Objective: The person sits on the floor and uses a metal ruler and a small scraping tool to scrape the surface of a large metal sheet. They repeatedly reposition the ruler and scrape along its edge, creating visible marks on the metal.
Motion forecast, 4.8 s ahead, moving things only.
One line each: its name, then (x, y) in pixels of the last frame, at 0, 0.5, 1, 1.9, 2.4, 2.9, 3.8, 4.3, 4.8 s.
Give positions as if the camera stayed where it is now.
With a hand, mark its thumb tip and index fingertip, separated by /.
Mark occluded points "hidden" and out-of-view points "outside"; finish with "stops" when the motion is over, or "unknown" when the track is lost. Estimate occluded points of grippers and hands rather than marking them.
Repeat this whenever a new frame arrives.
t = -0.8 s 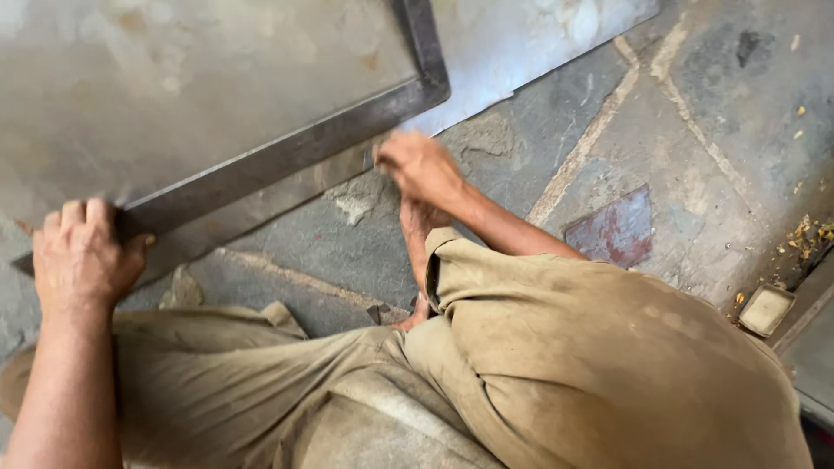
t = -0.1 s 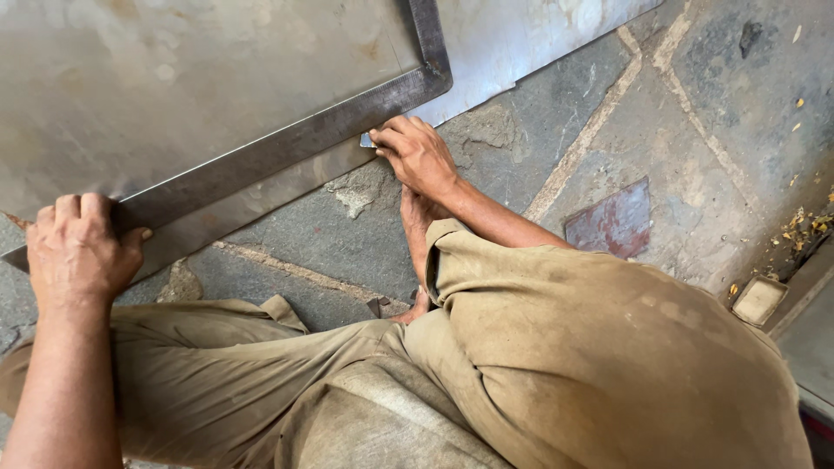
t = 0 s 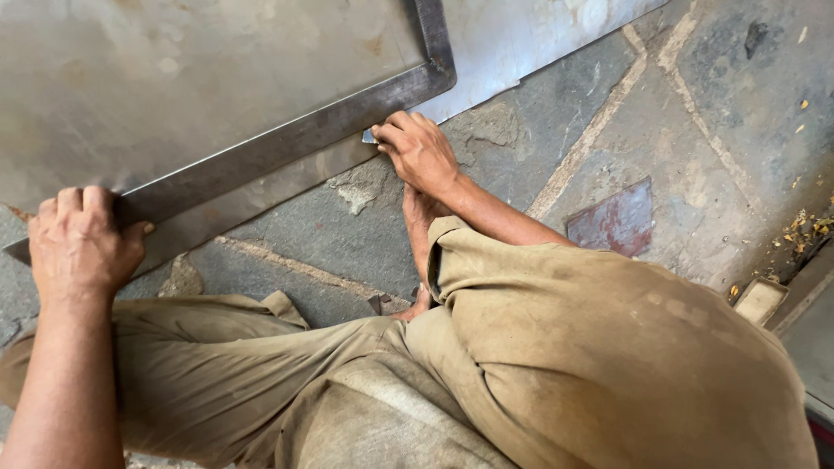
L-shaped metal ruler: (289, 143) (293, 141) (295, 142) (298, 139) (298, 140) (299, 142) (303, 138) (485, 23) (415, 37)
small scraping tool: (371, 135) (369, 159) (326, 164) (321, 160) (318, 166) (314, 165) (365, 168) (437, 126) (427, 77)
left hand: (143, 229)/(101, 213) (152, 227)/(108, 211) (159, 224)/(111, 209) (158, 222)/(116, 203) (159, 218)/(119, 202) (162, 223)/(120, 205) (168, 220)/(124, 193) (349, 197)/(352, 190) (98, 99)/(67, 76)
right hand: (380, 146)/(377, 132) (379, 173)/(380, 155) (338, 174)/(334, 159) (330, 166)/(322, 152) (330, 177)/(325, 160) (336, 167)/(319, 155) (347, 184)/(348, 157) (414, 98)/(419, 110) (397, 81)/(394, 72)

